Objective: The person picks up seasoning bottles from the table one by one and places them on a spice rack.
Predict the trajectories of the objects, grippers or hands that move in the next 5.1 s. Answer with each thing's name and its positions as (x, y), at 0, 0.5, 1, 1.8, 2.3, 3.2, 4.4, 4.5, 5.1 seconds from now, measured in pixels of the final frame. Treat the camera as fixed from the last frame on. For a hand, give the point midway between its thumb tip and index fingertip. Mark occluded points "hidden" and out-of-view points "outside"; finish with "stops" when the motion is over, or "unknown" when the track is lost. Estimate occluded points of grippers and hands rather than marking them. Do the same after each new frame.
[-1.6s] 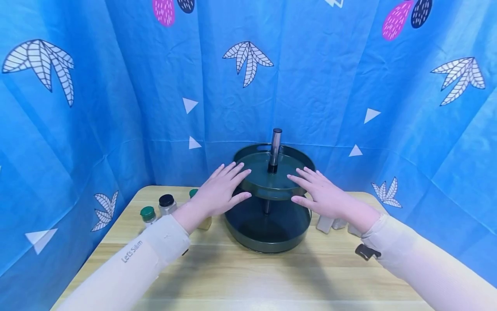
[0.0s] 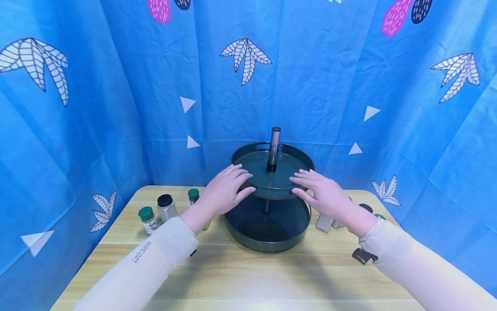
left hand: (250, 184) (251, 184) (250, 182) (243, 180) (235, 179) (220, 187) (206, 197) (207, 198) (205, 202)

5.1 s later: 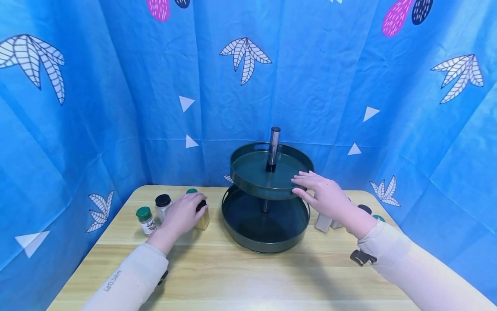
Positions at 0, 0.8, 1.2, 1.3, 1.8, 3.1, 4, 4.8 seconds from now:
black-lidded jar of yellow seasoning: (202, 216) (202, 216) (202, 216) (202, 216) (202, 217) (202, 212) (207, 199) (210, 181)
left hand: (203, 202) (203, 203) (202, 204) (202, 204) (202, 205) (204, 198) (209, 184) (212, 165)

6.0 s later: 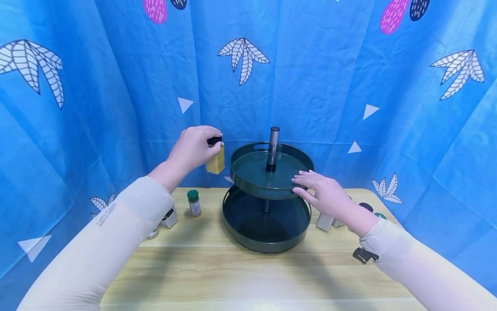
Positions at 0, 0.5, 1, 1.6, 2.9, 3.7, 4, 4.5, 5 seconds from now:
black-lidded jar of yellow seasoning: (215, 156) (223, 149) (232, 145) (239, 145) (242, 153) stops
left hand: (218, 139) (227, 131) (238, 126) (243, 127) (245, 137) (244, 137) (243, 137) (239, 139) (230, 141)

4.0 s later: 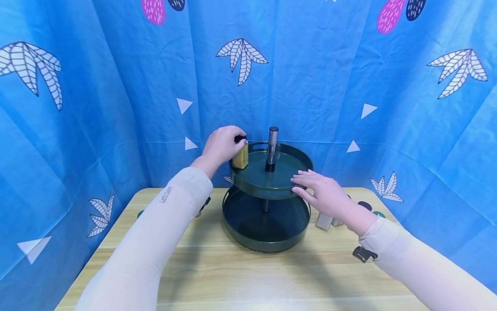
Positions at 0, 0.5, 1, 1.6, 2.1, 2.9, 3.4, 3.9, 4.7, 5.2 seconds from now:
left hand: (242, 137) (238, 140) (230, 141) (224, 149) (221, 156) (211, 170) (203, 179) (198, 188) (193, 195) (192, 196)

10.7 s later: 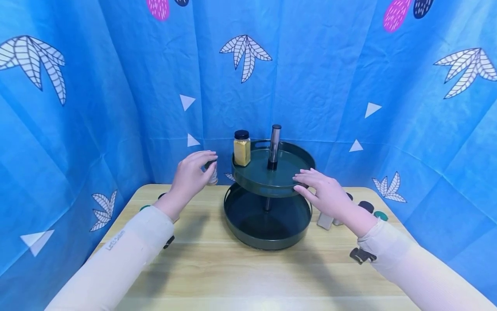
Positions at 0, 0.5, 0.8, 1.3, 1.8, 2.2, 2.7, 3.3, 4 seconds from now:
small green-capped spice bottle: (212, 174) (216, 169) (218, 164) (222, 154) (227, 149) (234, 150) (238, 152) (240, 157) (240, 159)
left hand: (214, 160) (218, 154) (221, 149) (224, 138) (228, 133) (235, 134) (239, 135) (242, 141) (243, 145)

